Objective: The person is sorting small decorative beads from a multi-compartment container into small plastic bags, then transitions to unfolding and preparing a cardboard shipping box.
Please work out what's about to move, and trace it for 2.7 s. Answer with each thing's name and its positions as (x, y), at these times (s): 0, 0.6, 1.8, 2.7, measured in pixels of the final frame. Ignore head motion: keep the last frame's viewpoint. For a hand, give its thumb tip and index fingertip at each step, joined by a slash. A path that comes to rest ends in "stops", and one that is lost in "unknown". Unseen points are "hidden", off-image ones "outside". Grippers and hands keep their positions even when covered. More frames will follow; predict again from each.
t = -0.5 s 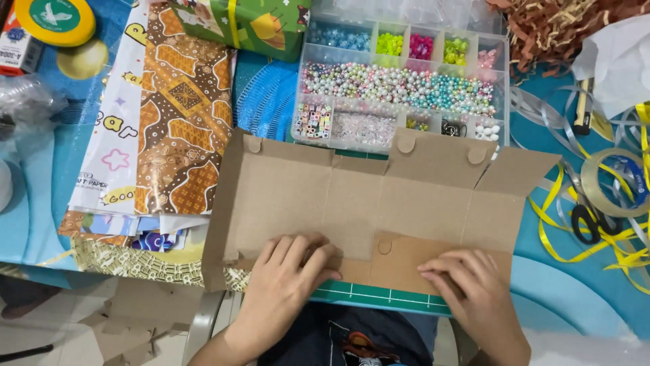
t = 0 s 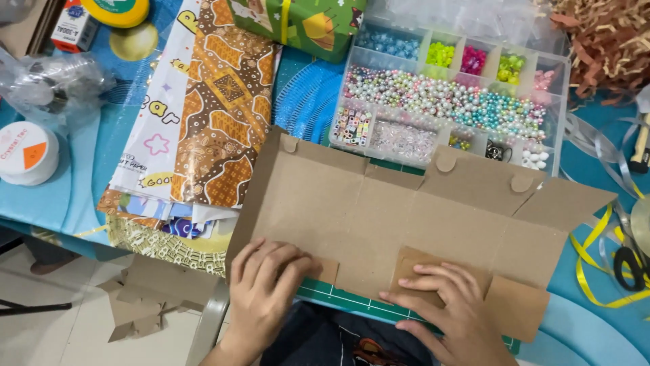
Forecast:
flattened brown cardboard box: (406, 232) (414, 239) (435, 244) (430, 246)
left hand: (314, 262)/(309, 261) (269, 259)/(249, 222) (309, 237)/(292, 186) (274, 265)/(274, 221)
right hand: (402, 321)/(388, 292) (369, 288)/(320, 275) (339, 324)/(321, 292) (319, 313)/(310, 271)

